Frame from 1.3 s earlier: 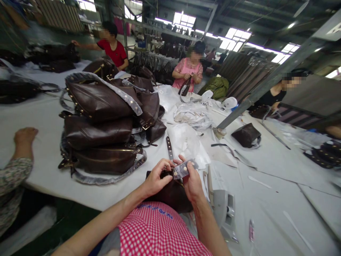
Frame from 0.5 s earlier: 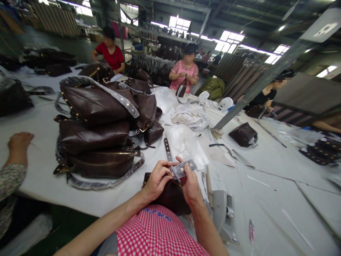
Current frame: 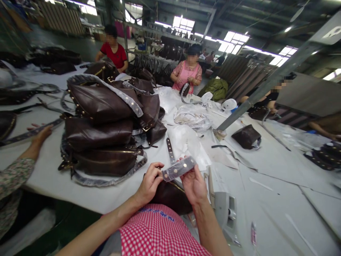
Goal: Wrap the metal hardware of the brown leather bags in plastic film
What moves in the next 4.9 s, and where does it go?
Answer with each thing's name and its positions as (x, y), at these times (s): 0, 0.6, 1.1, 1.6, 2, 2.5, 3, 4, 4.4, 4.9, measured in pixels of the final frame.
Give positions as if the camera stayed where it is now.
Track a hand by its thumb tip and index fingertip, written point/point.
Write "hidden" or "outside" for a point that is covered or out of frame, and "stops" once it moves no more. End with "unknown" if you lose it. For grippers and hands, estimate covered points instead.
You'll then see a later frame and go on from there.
brown leather bag with studded strap: (172, 196) (173, 198) (173, 199) (183, 202) (181, 197) (181, 196) (179, 193) (180, 204) (176, 204) (174, 209)
left hand: (163, 177)/(165, 181) (166, 179)/(166, 183) (168, 184)/(169, 188) (183, 190)/(182, 176) (166, 169)/(172, 171) (166, 169)/(170, 166) (159, 165)/(166, 159) (176, 160)/(170, 164) (166, 168)/(158, 171) (168, 180)/(159, 183)
right hand: (197, 162)/(187, 158) (197, 162)/(188, 166) (191, 163)/(183, 166) (174, 161)/(171, 167) (172, 162)/(171, 163) (176, 180)/(169, 176) (179, 189)/(172, 189) (196, 153)/(183, 160) (207, 176)/(207, 182) (184, 187)/(193, 193)

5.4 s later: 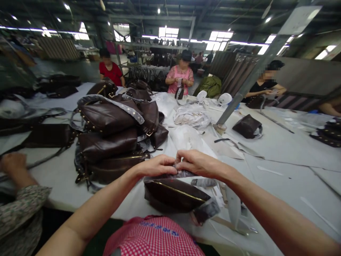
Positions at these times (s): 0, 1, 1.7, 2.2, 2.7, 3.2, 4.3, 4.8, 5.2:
brown leather bag with studded strap: (173, 196) (171, 199) (172, 201) (175, 202) (180, 208) (196, 214) (201, 224) (194, 216) (156, 230)
left hand: (177, 174)/(176, 176) (166, 167)/(164, 170) unknown
right hand: (179, 167)/(180, 168) (167, 157)/(172, 158) (219, 180)/(218, 180) (251, 200)/(245, 197) (247, 216)/(237, 205) (241, 210)/(233, 204) (219, 177)/(208, 162) unknown

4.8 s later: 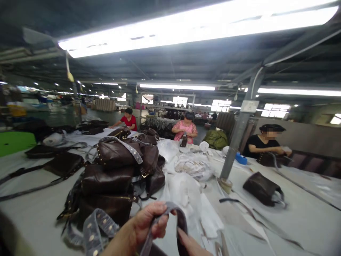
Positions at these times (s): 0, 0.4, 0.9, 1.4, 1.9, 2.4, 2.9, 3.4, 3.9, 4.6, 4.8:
brown leather bag with studded strap: (147, 249) (109, 246) outside outside outside outside outside outside outside outside outside
left hand: (167, 207)/(174, 214) (180, 231)/(180, 232) (183, 232)/(187, 218) (188, 229)/(191, 209) (190, 234)/(190, 215) (182, 236)/(184, 231) (184, 229)/(182, 228) (185, 226)/(181, 227) (190, 248)/(187, 243) (197, 249)/(195, 248) (197, 247)/(192, 247)

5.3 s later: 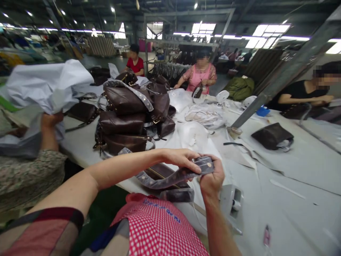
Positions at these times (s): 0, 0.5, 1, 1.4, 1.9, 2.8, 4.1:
brown leather bag with studded strap: (163, 179) (164, 184) (166, 187) (159, 181) (167, 173) (159, 168) (158, 165)
left hand: (205, 175)/(201, 170) (203, 180)/(195, 176) (204, 183)/(201, 181) (207, 177)/(211, 177) (208, 174)/(213, 176) (190, 161)/(188, 163) (183, 155)/(184, 158)
right hand: (200, 164)/(203, 156) (200, 168)/(201, 160) (205, 173)/(207, 168) (207, 170)/(203, 160) (213, 168)/(213, 163) (195, 159)/(198, 152) (191, 155)/(194, 151)

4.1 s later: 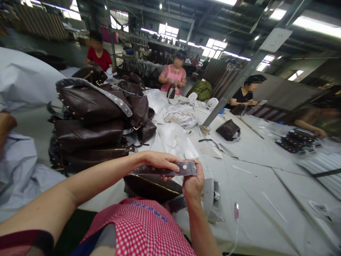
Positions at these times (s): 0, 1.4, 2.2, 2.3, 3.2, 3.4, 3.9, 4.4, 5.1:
brown leather bag with studded strap: (153, 188) (152, 186) (153, 185) (153, 185) (164, 192) (161, 189) (159, 188) (151, 190) (140, 182)
left hand: (183, 174)/(182, 174) (173, 164)/(172, 167) (163, 168)/(168, 168) (163, 169)/(168, 168) (172, 167)/(173, 169) (163, 168)/(165, 170) (148, 172)/(149, 174) (148, 178)/(149, 179) (144, 186)/(145, 186)
right hand: (186, 168)/(187, 163) (176, 164)/(178, 156) (172, 166)/(171, 159) (172, 166)/(171, 160) (187, 174)/(189, 158) (199, 185)/(200, 180) (184, 165)/(183, 165) (180, 181)/(179, 179) unknown

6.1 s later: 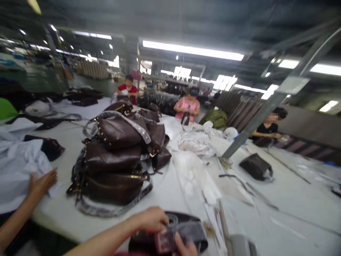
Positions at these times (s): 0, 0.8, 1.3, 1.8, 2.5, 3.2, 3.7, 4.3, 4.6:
brown leather bag with studded strap: (168, 233) (169, 238) (172, 239) (173, 247) (183, 239) (183, 225) (195, 214) (186, 221) (188, 222)
left hand: (165, 231)/(167, 234) (166, 239)/(166, 244) (181, 254)/(173, 252) (181, 246)/(174, 245) (183, 216)/(180, 218) (181, 207)/(177, 209) (184, 207)/(181, 210) (186, 208)/(181, 211) (188, 208)/(183, 209)

